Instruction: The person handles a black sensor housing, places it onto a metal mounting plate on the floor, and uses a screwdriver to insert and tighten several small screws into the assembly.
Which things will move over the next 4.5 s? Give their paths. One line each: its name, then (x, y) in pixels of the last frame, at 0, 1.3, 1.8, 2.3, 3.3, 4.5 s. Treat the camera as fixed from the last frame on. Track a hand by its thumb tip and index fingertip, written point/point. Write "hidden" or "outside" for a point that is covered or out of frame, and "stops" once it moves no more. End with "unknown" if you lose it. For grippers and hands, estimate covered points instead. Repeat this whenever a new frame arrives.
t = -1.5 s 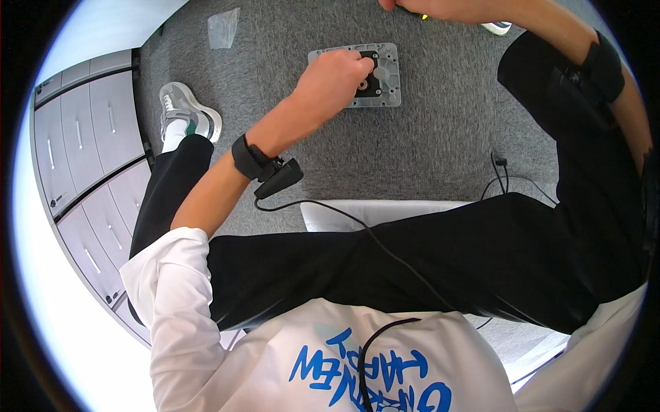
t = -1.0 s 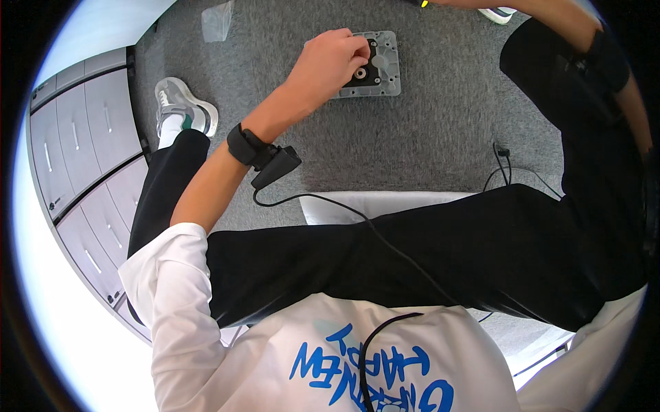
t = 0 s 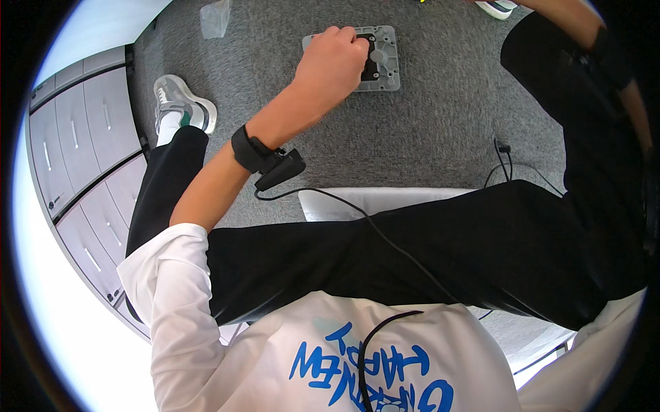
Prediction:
grey metal mounting plate with black sensor housing: (368, 60) (368, 60) (343, 64) (355, 62) (362, 60) (361, 62)
black and yellow screwdriver: (421, 1) hidden outside outside outside outside
left hand: (362, 58)/(357, 52) (335, 21)/(337, 14) (312, 24)/(314, 20) (292, 43)/(295, 42) (303, 46)/(303, 33) (305, 63)/(318, 49)
right hand: outside outside (393, 52)/(384, 30) (378, 50)/(373, 31) outside outside

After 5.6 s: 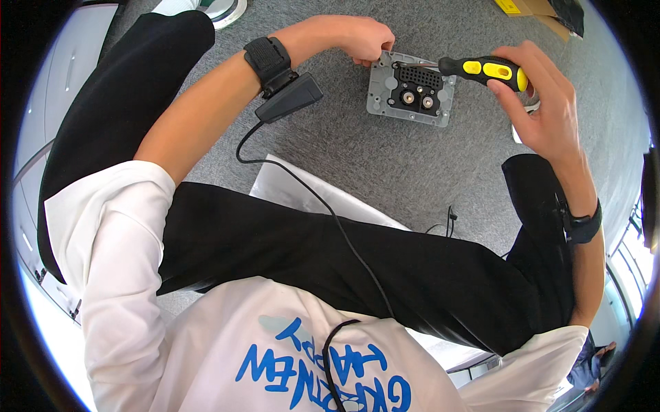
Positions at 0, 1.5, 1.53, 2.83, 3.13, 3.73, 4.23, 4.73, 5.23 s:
black and yellow screwdriver: (470, 68) (464, 54) (463, 54) (454, 68) (451, 62) (437, 40) (439, 49) stops
left hand: (367, 51)/(379, 53) (434, 82)/(459, 61) (435, 84)/(459, 63) (435, 84)/(457, 62) (439, 94)/(459, 74) (445, 90)/(458, 69) (440, 82)/(469, 61) (431, 82)/(435, 70) (434, 90)/(449, 83)
right hand: (493, 84)/(496, 56) (445, 62)/(477, 34) (443, 60)/(476, 32) (454, 87)/(466, 46) (446, 52)/(481, 38) (457, 58)/(463, 27) (451, 71)/(455, 25) (448, 70)/(458, 26) (455, 71)/(459, 37)

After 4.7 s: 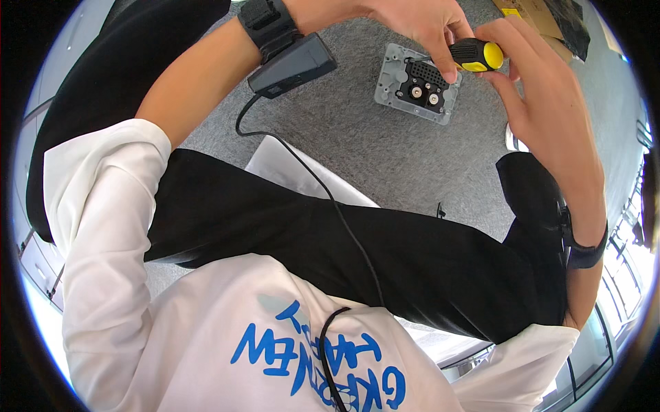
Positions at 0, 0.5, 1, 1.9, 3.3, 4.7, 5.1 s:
black and yellow screwdriver: (466, 55) (463, 55) (466, 58) (467, 68) (475, 64) (457, 69) (444, 63)
left hand: (448, 81)/(452, 71) (449, 88)/(462, 84) (451, 85)/(475, 78) (448, 78)/(471, 67) (456, 83)/(472, 73) (383, 73)/(382, 64) (383, 74)/(384, 72)
right hand: (471, 72)/(484, 36) (475, 74)/(483, 45) (465, 71)/(491, 48) (484, 84)/(479, 61) (488, 85)/(499, 61) (461, 75)/(465, 51) (434, 65)/(448, 41)

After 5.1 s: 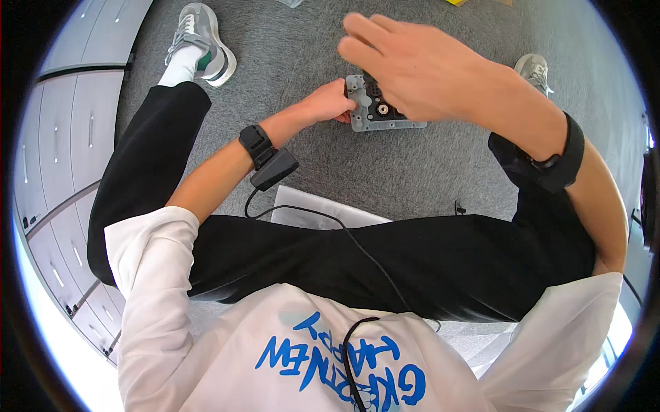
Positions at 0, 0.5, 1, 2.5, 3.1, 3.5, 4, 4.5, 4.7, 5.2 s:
grey metal mounting plate with black sensor housing: (381, 104) (388, 100) (392, 100) (389, 112) (391, 103) (398, 101) (397, 101) (398, 100) stops
black and yellow screwdriver: (369, 78) (374, 77) (360, 71) (379, 80) (370, 80) (389, 70) (377, 77) (393, 68) (393, 69) (406, 74)
left hand: (355, 104)/(357, 102) (359, 104)/(359, 97) (359, 103)/(359, 97) (370, 108)/(374, 103) (371, 111)/(356, 94) (374, 112)/(365, 95) (374, 109)/(355, 88) (374, 107)/(359, 93) (383, 111)/(362, 98) (392, 105)/(362, 97)
right hand: (364, 84)/(359, 60) (382, 87)/(372, 62) (360, 87)/(355, 49) (374, 100)/(383, 69) (375, 90)/(382, 61) (417, 76)/(395, 63) (410, 74)/(389, 68) (422, 65)/(408, 56) (422, 65)/(404, 57) (432, 77)/(417, 64)

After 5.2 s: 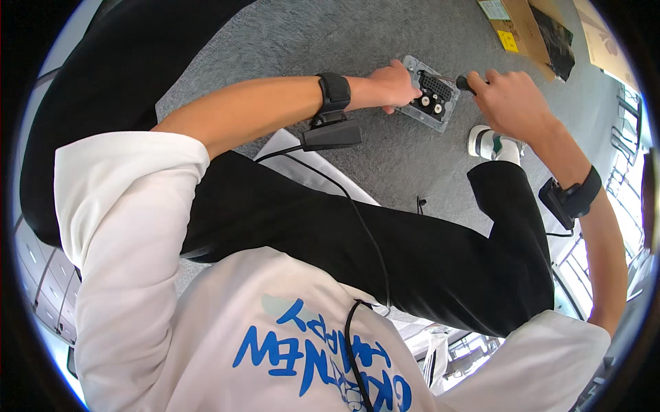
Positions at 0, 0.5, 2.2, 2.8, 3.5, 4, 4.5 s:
black and yellow screwdriver: (465, 83) (454, 75) (466, 76) (497, 96) (505, 122) (499, 116) (497, 116)
left hand: (421, 94)/(389, 71) (419, 94)/(387, 72) (422, 96)/(389, 71) (419, 91)/(391, 68) (433, 66)/(420, 56) (439, 81)/(434, 75) (433, 80)/(434, 75)
right hand: (485, 100)/(480, 83) (458, 78)/(470, 74) (477, 85)/(463, 70) (499, 108)/(493, 90) (509, 126)/(506, 111) (503, 123)/(502, 107) (500, 121)/(499, 107)

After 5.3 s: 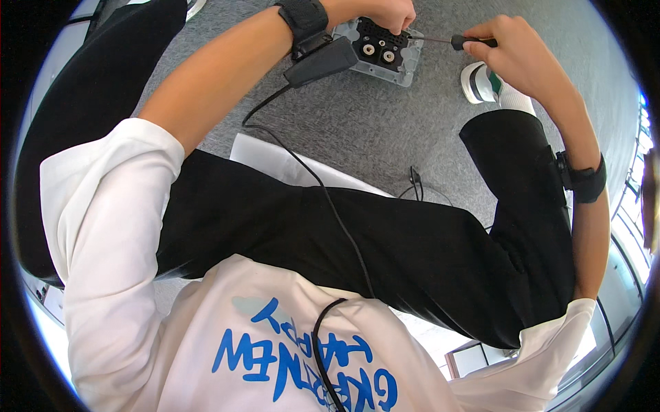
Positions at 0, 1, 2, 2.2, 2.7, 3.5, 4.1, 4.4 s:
black and yellow screwdriver: (465, 42) (465, 42) (444, 23) (441, 11) (441, 21) (449, 20) (473, 24) (455, 10)
left hand: (391, 30)/(395, 28) (393, 26)/(392, 24) (426, 45)/(430, 46) (418, 39)/(419, 39) (419, 34)/(436, 32) (441, 32)/(455, 36) (447, 43)/(466, 43) (447, 36)/(463, 38)
right hand: (471, 43)/(471, 37) (471, 39)/(487, 58) (456, 16)/(465, 18) (481, 13)/(479, 3) (479, 19)/(490, 20) (473, 10)/(491, 2) (490, 6)/(502, 12) (490, 8)/(501, 0)

